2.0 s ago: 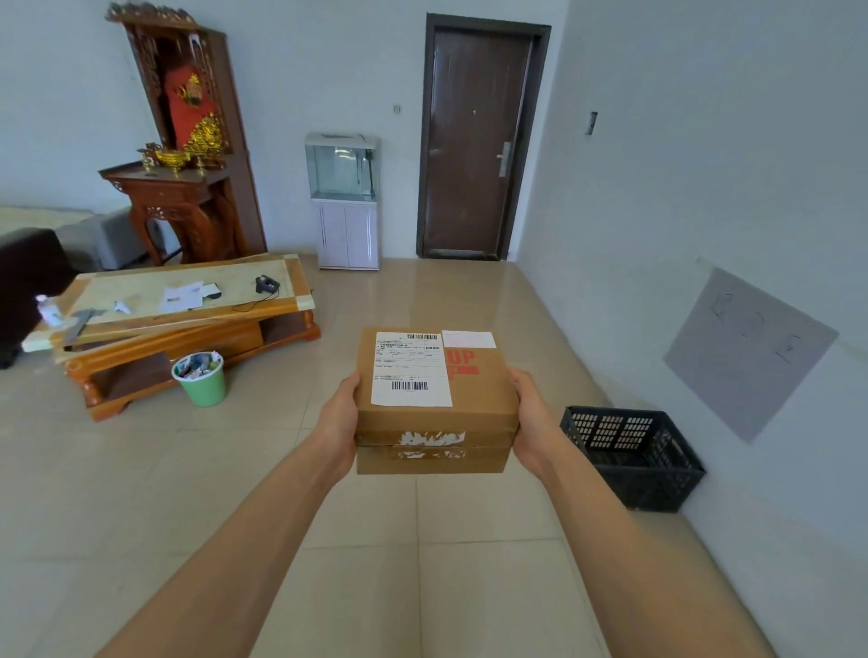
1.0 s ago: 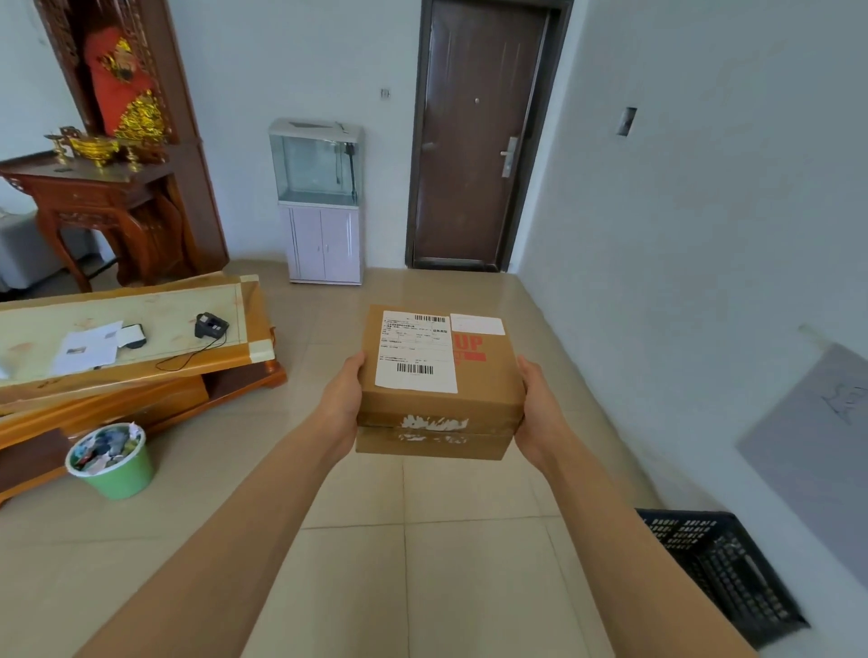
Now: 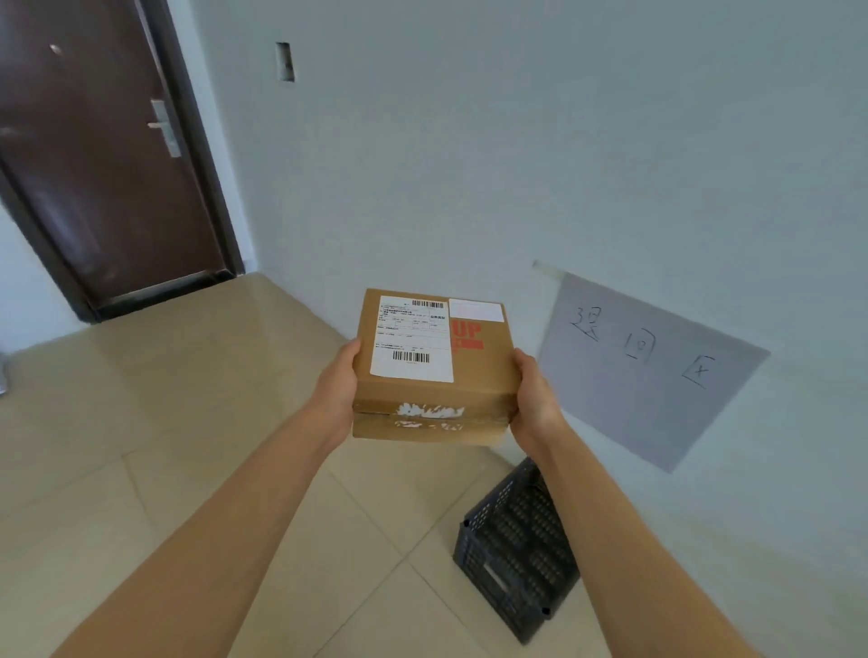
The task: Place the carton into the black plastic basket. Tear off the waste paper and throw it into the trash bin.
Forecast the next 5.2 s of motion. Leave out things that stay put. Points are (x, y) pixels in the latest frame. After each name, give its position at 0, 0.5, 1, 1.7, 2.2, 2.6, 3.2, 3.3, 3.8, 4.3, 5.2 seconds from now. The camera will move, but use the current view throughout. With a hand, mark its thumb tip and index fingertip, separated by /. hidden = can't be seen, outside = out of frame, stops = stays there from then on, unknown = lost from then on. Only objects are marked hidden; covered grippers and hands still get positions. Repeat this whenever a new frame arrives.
brown cardboard carton with shipping label: (434, 364) (556, 316) (588, 340) (568, 447) (548, 498) (544, 515) (537, 522) (537, 523) (541, 514) (541, 514) hidden
left hand: (360, 342)/(383, 348) (510, 306)/(528, 316) (551, 340)/(562, 345) (536, 443)/(539, 443) (524, 491)/(529, 491) (519, 504)/(519, 504) (515, 515)/(517, 516) (515, 516)/(515, 515) (534, 507)/(538, 507) (573, 460)/(574, 454) (808, 299)/(825, 295)
right hand: (517, 352)/(490, 357) (631, 355)/(611, 359) (647, 405)/(635, 395) (599, 499)/(602, 495) (571, 544)/(578, 543) (564, 555)/(570, 556) (558, 560)/(563, 561) (556, 561)/(562, 561) (557, 534)/(568, 535) (602, 478)/(614, 479) outside

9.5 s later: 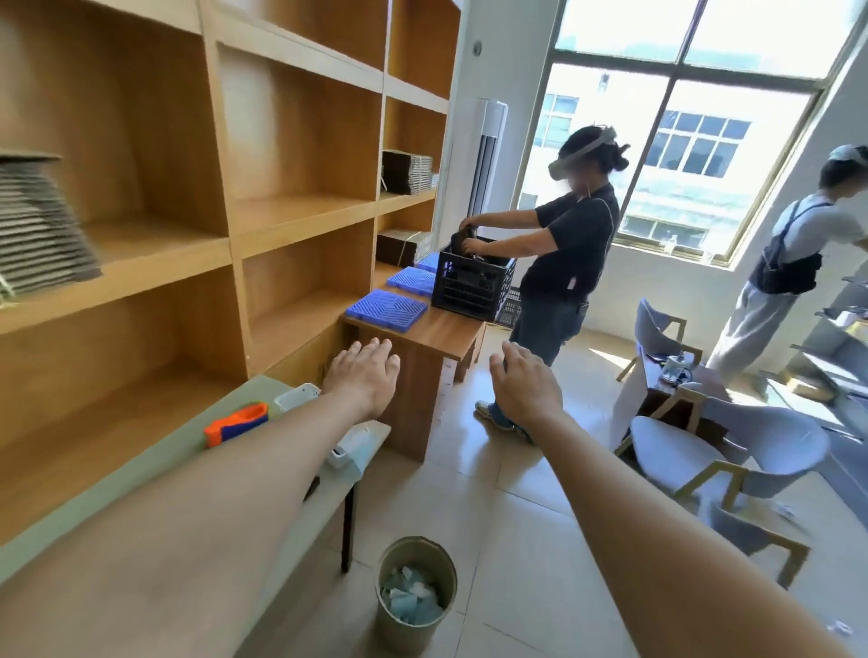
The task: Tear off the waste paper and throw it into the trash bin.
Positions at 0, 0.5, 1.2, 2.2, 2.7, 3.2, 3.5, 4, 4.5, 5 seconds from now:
left hand: (389, 352)/(381, 338) (292, 345)/(278, 337) (359, 416)/(351, 414) (359, 439)/(359, 430) (371, 427)/(370, 429) stops
right hand: (492, 351)/(498, 349) (362, 323)/(366, 315) (376, 404)/(375, 401) (370, 444)/(372, 446) (373, 435)/(374, 438) (375, 434)/(375, 436) (376, 433)/(375, 437) (375, 438)/(374, 437) (371, 451)/(370, 449) (368, 460)/(366, 458)

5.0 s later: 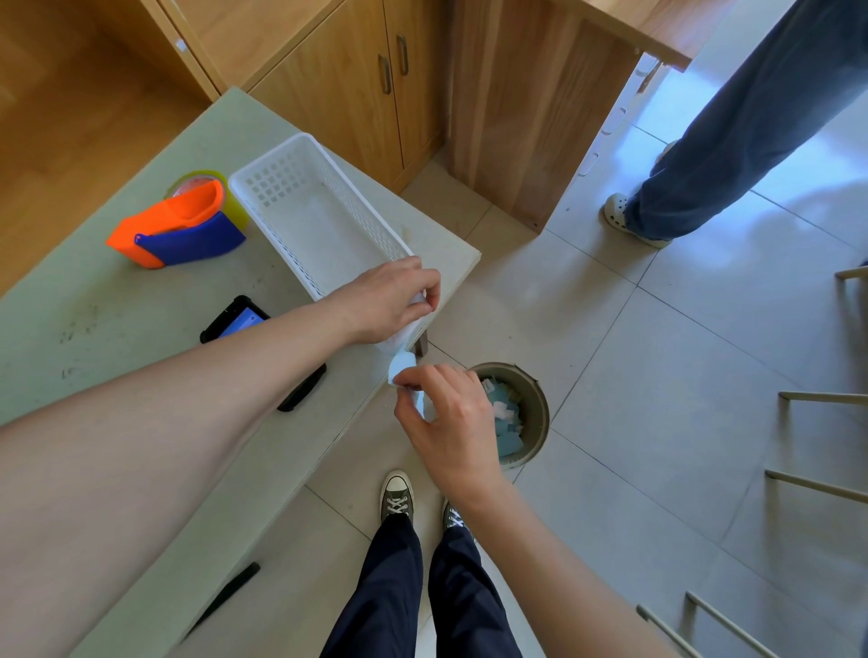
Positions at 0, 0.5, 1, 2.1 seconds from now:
light blue waste paper piece: (407, 376) (388, 433) (452, 364) (509, 428)
left hand: (433, 302)/(433, 304) (435, 306)/(438, 305) (452, 297)/(461, 315) (486, 441)/(485, 422)
right hand: (408, 387)/(403, 383) (377, 418)/(370, 416) (477, 346)/(481, 337) (533, 439)/(529, 427)

